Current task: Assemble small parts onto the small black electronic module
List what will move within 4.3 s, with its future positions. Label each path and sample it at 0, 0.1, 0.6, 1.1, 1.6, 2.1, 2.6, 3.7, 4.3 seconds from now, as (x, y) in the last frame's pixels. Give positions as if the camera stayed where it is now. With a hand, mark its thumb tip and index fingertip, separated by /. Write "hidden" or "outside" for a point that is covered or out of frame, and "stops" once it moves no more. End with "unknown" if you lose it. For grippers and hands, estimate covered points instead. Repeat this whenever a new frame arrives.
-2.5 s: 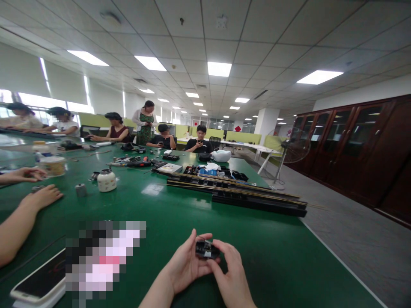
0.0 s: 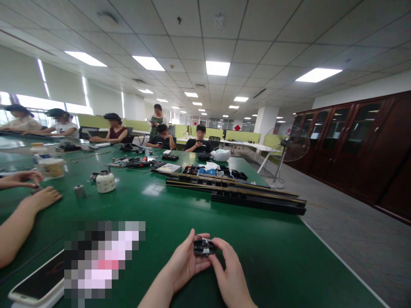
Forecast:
left hand: (197, 230)/(207, 236) (197, 230)/(207, 236) (201, 234)/(206, 234) (206, 247)/(206, 237) (206, 246)/(203, 234) (206, 245)/(204, 235) (206, 245)/(204, 235) (202, 236)/(203, 237) (202, 237)/(204, 240)
right hand: (214, 256)/(211, 242) (214, 256)/(212, 242) (217, 255)/(213, 242) (217, 255)/(215, 241) (217, 255)/(214, 242) (218, 255)/(214, 243) (218, 255)/(213, 242) (218, 256)/(213, 243) (213, 261)/(207, 252)

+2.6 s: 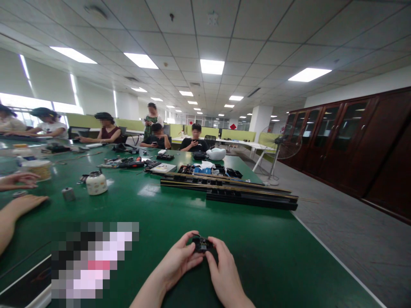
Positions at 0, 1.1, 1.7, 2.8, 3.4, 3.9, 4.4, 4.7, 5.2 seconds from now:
tiny dark component: hidden hidden hidden (217, 240) (230, 236) (226, 237) (203, 250) (203, 249) hidden
left hand: (199, 243)/(197, 234) (196, 235)/(197, 235) (196, 236)/(198, 239) (195, 232)/(195, 235) (194, 231)/(194, 235) (194, 232)/(195, 235) (195, 232)/(196, 236) (196, 233)/(197, 238) (198, 235)/(199, 241)
right hand: (212, 252)/(207, 240) (211, 254)/(206, 241) (206, 259)/(201, 250) (219, 245)/(216, 237) (229, 239)/(228, 231) (226, 241)/(225, 232) (205, 257)/(201, 247) (204, 255)/(200, 247) (205, 260)/(200, 253)

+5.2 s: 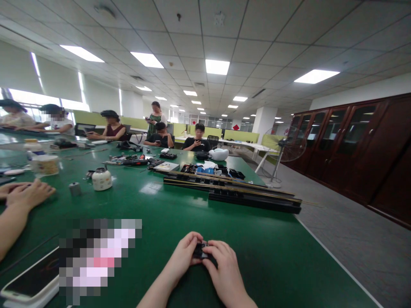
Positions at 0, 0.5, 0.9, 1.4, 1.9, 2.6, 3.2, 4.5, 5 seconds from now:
left hand: (201, 234)/(202, 241) (199, 234)/(201, 238) (200, 242)/(202, 239) (196, 264)/(199, 239) (194, 257)/(201, 242) (192, 258)/(199, 236) (195, 254)/(199, 236) (196, 262)/(200, 244) (195, 260)/(201, 243)
right hand: (207, 259)/(202, 252) (208, 259)/(201, 249) (210, 260)/(203, 248) (213, 261)/(207, 245) (213, 260)/(206, 247) (215, 258)/(207, 246) (215, 254)/(207, 246) (208, 262)/(202, 253) (209, 262)/(204, 254)

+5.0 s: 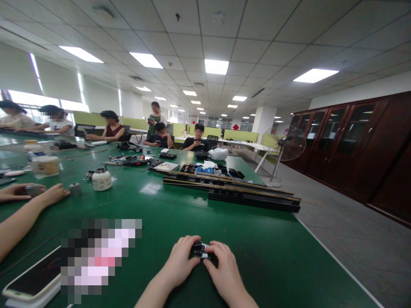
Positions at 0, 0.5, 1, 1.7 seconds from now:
tiny dark component: hidden hidden (215, 244) (232, 237)
right hand: (209, 260)/(204, 253) (208, 261)/(204, 254) (217, 247)/(214, 239) (232, 240)/(231, 232)

